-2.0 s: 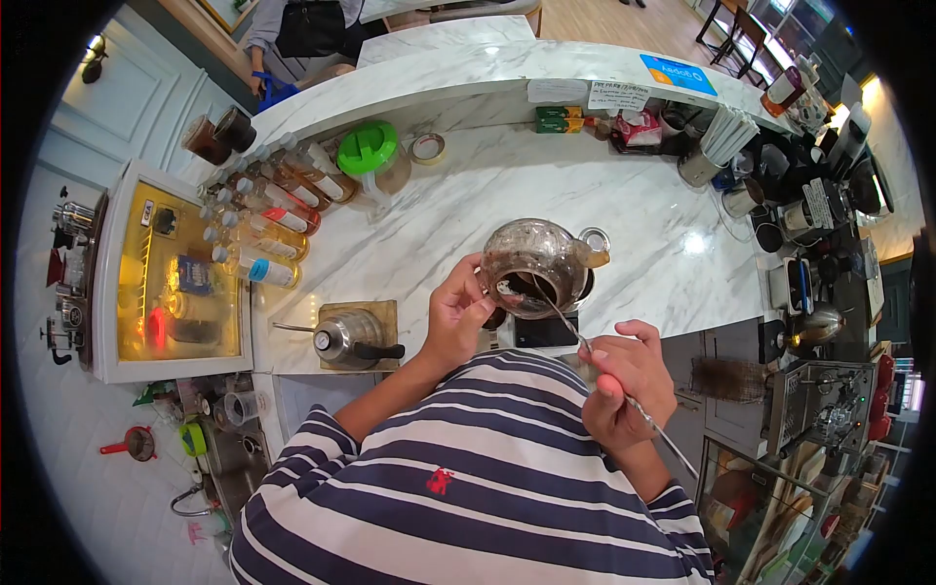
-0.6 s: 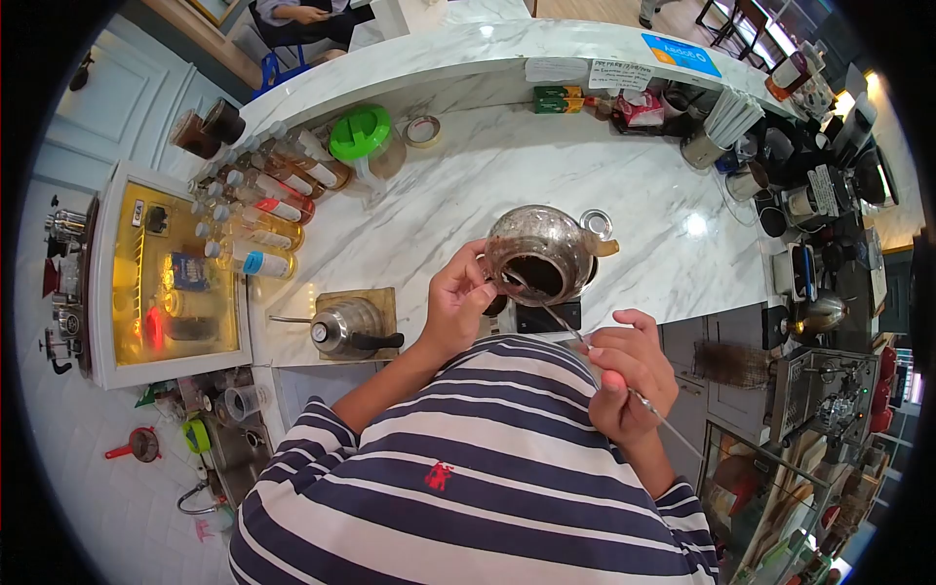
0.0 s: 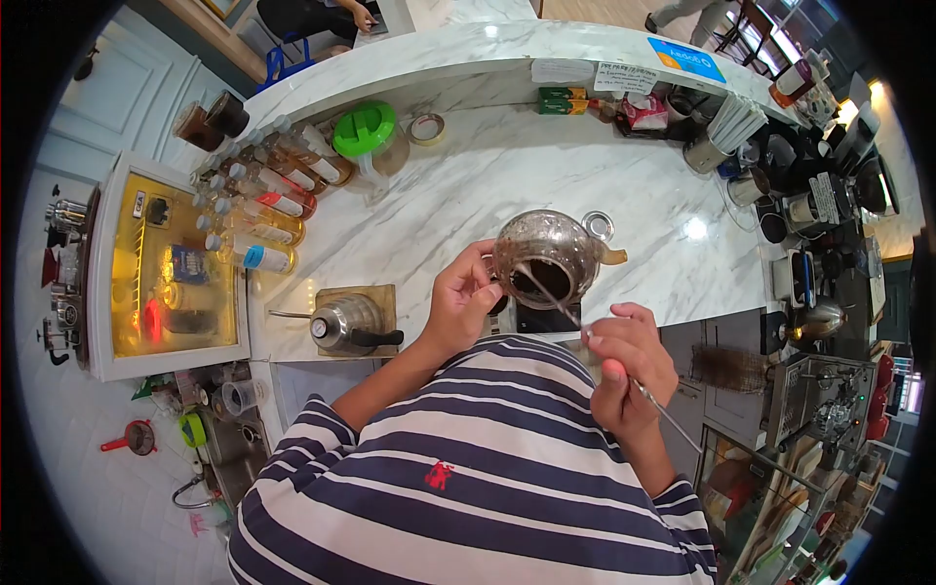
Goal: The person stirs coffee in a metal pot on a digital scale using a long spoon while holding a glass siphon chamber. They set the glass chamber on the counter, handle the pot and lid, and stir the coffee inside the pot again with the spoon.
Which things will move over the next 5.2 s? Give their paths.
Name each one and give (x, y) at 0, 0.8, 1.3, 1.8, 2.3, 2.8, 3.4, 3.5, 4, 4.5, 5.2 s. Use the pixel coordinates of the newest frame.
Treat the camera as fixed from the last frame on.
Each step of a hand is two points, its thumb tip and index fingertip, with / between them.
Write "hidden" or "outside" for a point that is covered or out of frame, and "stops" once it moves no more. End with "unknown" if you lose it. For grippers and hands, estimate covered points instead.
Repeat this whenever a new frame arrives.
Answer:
round glass coffee pot with spout: (547, 259) (544, 262) (547, 260) (541, 258) (539, 249) (520, 229) (503, 221) stops
long metal bar spoon: (603, 354) (617, 351) (611, 348) (606, 347) (646, 312) (687, 319) (652, 299) (652, 298) (654, 299) (655, 298) (639, 307)
left hand: (496, 287)/(483, 294) (495, 287)/(484, 294) (497, 288)/(486, 294) (494, 286)/(481, 291) (495, 278)/(483, 285) (481, 257)/(477, 270) (468, 251)/(467, 265) stops
right hand: (598, 354)/(598, 342) (612, 349)/(606, 343) (605, 342)/(600, 337) (607, 346)/(598, 341) (691, 331)/(660, 313) (748, 351)/(719, 332) (685, 302)/(661, 299) (685, 300)/(661, 299) (685, 297)/(660, 297) (688, 299)/(662, 298) (642, 303)/(629, 302)

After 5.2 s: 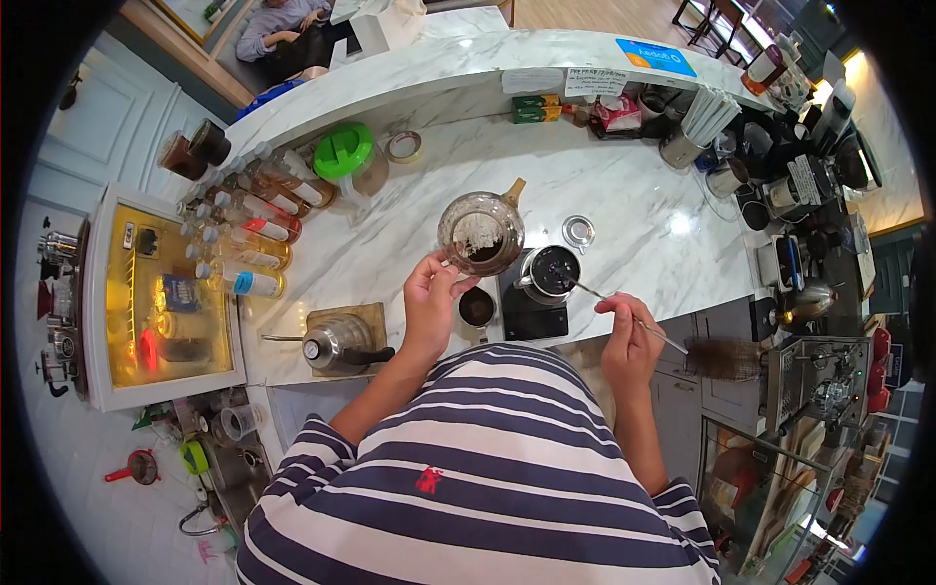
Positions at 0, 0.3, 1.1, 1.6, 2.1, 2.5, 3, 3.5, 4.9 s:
round glass coffee pot with spout: (481, 234) (481, 234) (488, 237) (486, 237) (489, 238) (493, 239) (516, 260) (513, 255) (521, 268)
long metal bar spoon: (620, 307) (620, 305) (617, 307) (618, 309) (649, 322) (664, 325) (630, 370) (585, 355) (593, 375)
left hand: (448, 265)/(449, 279) (448, 265)/(448, 279) (453, 265)/(452, 281) (452, 266)/(451, 282) (457, 267)/(454, 284) (462, 272)/(454, 288) (476, 298)/(462, 308) (475, 294)/(463, 307) (477, 305)/(462, 315)
right hand: (622, 303)/(610, 303) (623, 302)/(613, 305) (617, 305)/(612, 306) (615, 304)/(607, 304) (666, 326)/(647, 320) (695, 343)/(674, 325) (673, 411)/(649, 370) (562, 366)/(571, 343) (582, 399)/(584, 369)

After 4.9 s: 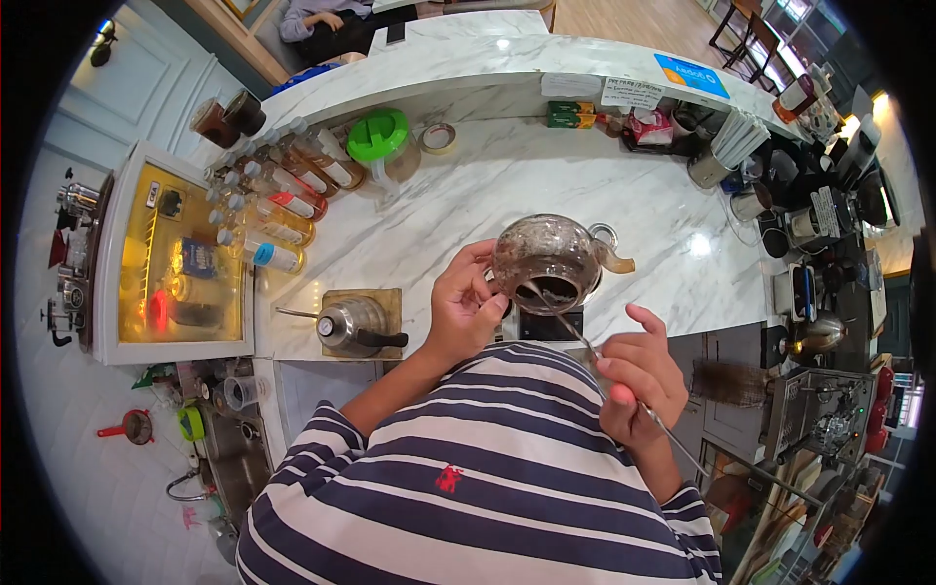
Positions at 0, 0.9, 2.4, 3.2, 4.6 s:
round glass coffee pot with spout: (547, 263) (588, 257) (572, 236) (507, 238) (497, 238)
long metal bar spoon: (611, 370) (706, 351) (677, 269) (654, 278) (656, 279)
left hand: (500, 295)/(484, 303) (553, 300)/(532, 311) (550, 280)/(535, 294) (487, 274)/(495, 289) (477, 275)/(481, 290)
right hand: (599, 392)/(603, 364) (718, 379)/(701, 351) (729, 265)/(698, 265) (694, 271)/(669, 275) (684, 267)/(662, 275)

